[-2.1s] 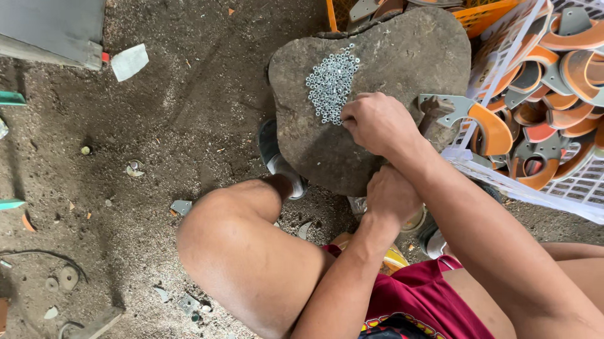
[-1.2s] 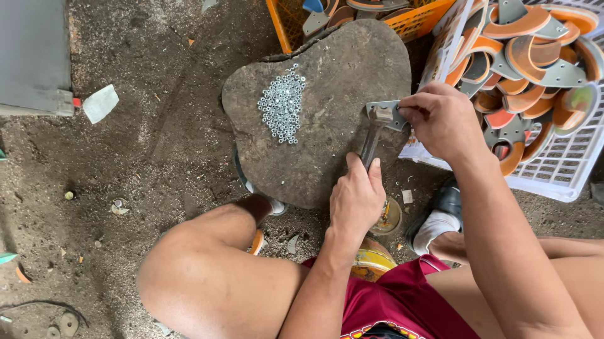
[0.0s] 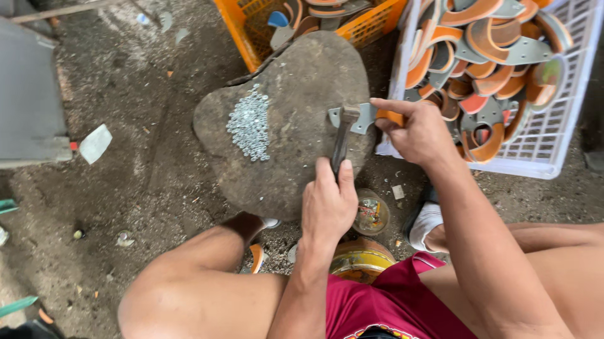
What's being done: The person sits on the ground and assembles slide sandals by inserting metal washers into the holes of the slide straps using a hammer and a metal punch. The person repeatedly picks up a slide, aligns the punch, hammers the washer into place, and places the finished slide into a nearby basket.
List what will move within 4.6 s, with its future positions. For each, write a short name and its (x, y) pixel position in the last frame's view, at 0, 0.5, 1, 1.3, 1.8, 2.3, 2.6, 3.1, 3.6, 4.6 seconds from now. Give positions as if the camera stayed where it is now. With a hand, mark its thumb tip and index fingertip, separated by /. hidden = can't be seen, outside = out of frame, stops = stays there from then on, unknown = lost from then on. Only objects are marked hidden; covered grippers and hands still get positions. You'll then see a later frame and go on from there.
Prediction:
metal claw hammer: (343, 137) (363, 129) (354, 135) (350, 129) (342, 128) (335, 124) (307, 136) (332, 141) (336, 139) (343, 137)
left hand: (347, 161)/(337, 169) (363, 154)/(349, 157) (356, 179)/(348, 168) (354, 153)/(343, 156) (350, 147)/(342, 152) (342, 149)/(333, 156) (321, 157)/(320, 162) (337, 164)/(326, 168) (340, 162)/(329, 168) (354, 179)/(349, 164)
right hand: (381, 125)/(376, 105) (380, 122)/(379, 102) (384, 120)/(378, 99) (384, 120)/(377, 95) (383, 121)/(377, 96) (383, 123)/(378, 98) (382, 122)/(375, 101) (377, 125)/(370, 102) (369, 123)/(366, 109) (274, 153)/(280, 151)

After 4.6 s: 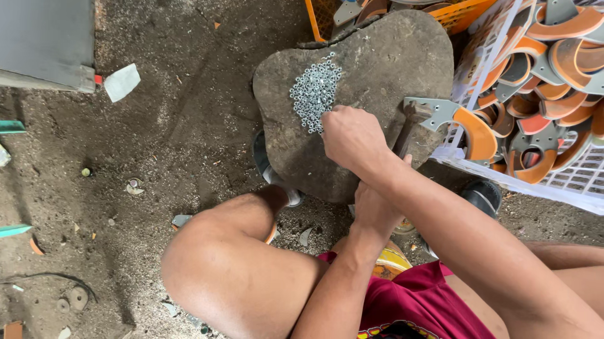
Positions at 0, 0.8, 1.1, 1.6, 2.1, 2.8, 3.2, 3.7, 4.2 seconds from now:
metal claw hammer: (408, 130) (399, 130) (399, 131) (400, 131) (401, 133) (421, 134) (427, 131) (412, 125) (412, 139)
orange strap with gray plate: (457, 114) (437, 110) (438, 110) (438, 110) (446, 113) (456, 110) (455, 107) (454, 108) (461, 119)
left hand: (412, 176)/(407, 159) (402, 156)/(382, 161) (402, 156)/(383, 162) (402, 156)/(382, 163) (405, 159)/(387, 164) (419, 158)/(401, 159) (425, 156)/(406, 156) (412, 156)/(401, 160) (412, 166)/(393, 169)
right hand: (331, 135)/(337, 134) (435, 132)/(435, 121) (433, 131)/(432, 121) (434, 131)/(432, 118) (446, 125)/(447, 102) (455, 120)/(453, 92) (452, 122)/(452, 92) (453, 120)/(453, 91) (461, 133)/(460, 109)

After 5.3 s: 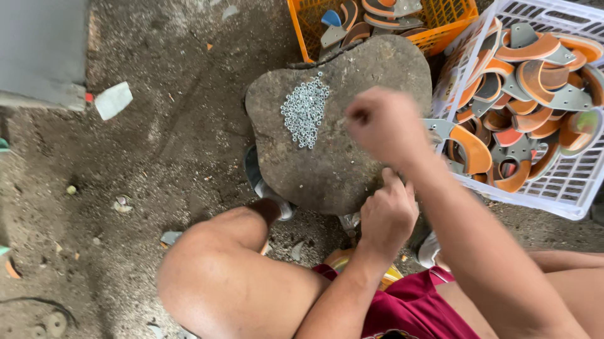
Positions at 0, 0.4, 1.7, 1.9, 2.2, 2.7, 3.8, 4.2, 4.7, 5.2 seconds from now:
metal claw hammer: (416, 153) (418, 153) (417, 158) (417, 158) (414, 160) (436, 142) (424, 147) (388, 156) (382, 164) (385, 165)
orange strap with gray plate: (455, 134) (455, 134) (455, 134) (455, 134) (455, 134) (472, 132) (460, 135) (459, 140) (476, 132) (497, 156)
left hand: (411, 184)/(392, 178) (410, 181)/(393, 186) (412, 183)/(394, 188) (411, 183)/(394, 187) (410, 181)/(390, 184) (430, 185)/(413, 179) (424, 171)/(404, 170) (396, 181)/(383, 190) (391, 186)/(378, 190) (392, 185)/(380, 190)
right hand: (357, 122)/(353, 116) (424, 124)/(418, 118) (421, 128)/(417, 122) (420, 129)/(416, 122) (442, 122)/(441, 106) (436, 140)/(447, 131) (432, 141)/(445, 130) (441, 145)/(436, 142) (468, 130)/(460, 127) (482, 171)/(478, 150)

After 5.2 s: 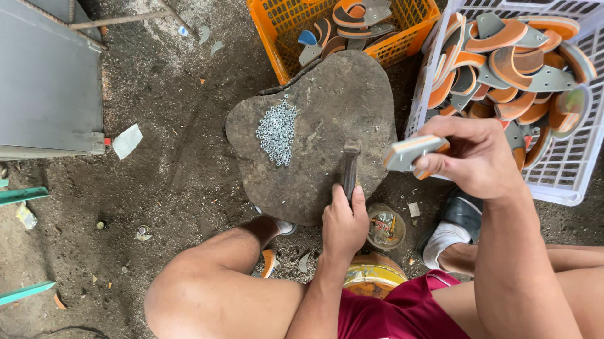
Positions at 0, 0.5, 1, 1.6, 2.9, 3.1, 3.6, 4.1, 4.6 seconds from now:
metal claw hammer: (350, 169) (348, 167) (347, 168) (348, 166) (343, 162) (349, 159) (357, 159) (367, 151) (364, 161)
orange strap with gray plate: (423, 151) (415, 127) (422, 131) (314, 43) stops
red strap with gray plate: (504, 124) (504, 124) (504, 124) (504, 124) (485, 98) (400, 134) (388, 141) (397, 144) (397, 144)
left hand: (358, 187)/(351, 193) (357, 187)/(351, 193) (357, 188)/(349, 192) (359, 184)/(350, 189) (352, 181)/(347, 187) (355, 181)/(349, 184) (360, 182)/(348, 181) (379, 199)/(368, 197) (365, 186)/(353, 188)
right hand: (421, 165)/(416, 145) (416, 134)/(416, 117) (417, 135)/(415, 126) (436, 14)/outside (493, 109)/(488, 107) (407, 131)/(408, 131) (391, 130)/(398, 117) (305, 157)/(285, 148) (381, 124)/(381, 116)

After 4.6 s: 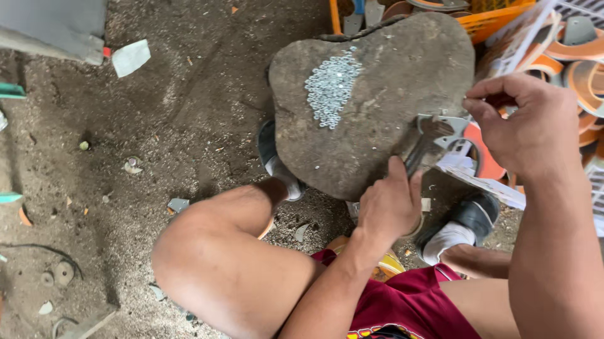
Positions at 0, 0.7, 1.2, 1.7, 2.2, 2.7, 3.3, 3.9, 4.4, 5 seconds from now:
metal claw hammer: (422, 146) (417, 145) (422, 141) (444, 141) (432, 137) (433, 138) (434, 139) (424, 145) stops
red strap with gray plate: (471, 135) (447, 128) (464, 127) (470, 129) (465, 127) (472, 130) (472, 130) (452, 128) (449, 129) (463, 129)
left hand: (418, 173)/(399, 173) (416, 170)/(398, 168) (425, 168)/(404, 165) (439, 165)/(420, 154) (430, 163)/(410, 155) (419, 186)/(411, 193) (431, 200)/(416, 189) (422, 171)/(399, 166) stops
right hand: (465, 108)/(468, 98) (450, 129)/(450, 119) (467, 131)/(467, 117) (473, 129)/(475, 112) (470, 131)/(471, 114) (382, 135)/(379, 128) (340, 110)/(344, 111) (451, 146)/(451, 137) (450, 151)/(447, 142) (465, 138)/(476, 115)

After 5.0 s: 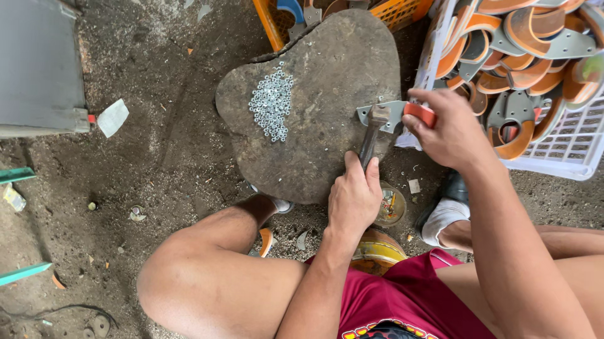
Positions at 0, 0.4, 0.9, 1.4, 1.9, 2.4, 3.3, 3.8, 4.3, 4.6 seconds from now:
metal claw hammer: (372, 136) (394, 144) (384, 142) (381, 138) (391, 130) (392, 128) (384, 144) (382, 146) (379, 144) (372, 132)
red strap with gray plate: (406, 111) (419, 110) (408, 105) (408, 108) (409, 119) (409, 119) (409, 119) (409, 119) (407, 113) (413, 109)
left hand: (374, 160)/(356, 158) (388, 189)/(376, 179) (383, 183)/(370, 173) (380, 163)/(361, 160) (394, 185)/(387, 184) (384, 177)/(381, 182) (383, 172)/(367, 177) (381, 172)/(364, 176) (378, 169)/(364, 170) (371, 181)/(359, 173)
right hand: (408, 119)/(413, 95) (411, 118)/(408, 103) (411, 117)/(409, 96) (406, 110)/(411, 88) (297, 129)/(297, 127) (306, 121)/(304, 119) (379, 113)/(378, 103) (373, 112)/(374, 101) (396, 116)/(414, 112) (398, 114)/(417, 110)

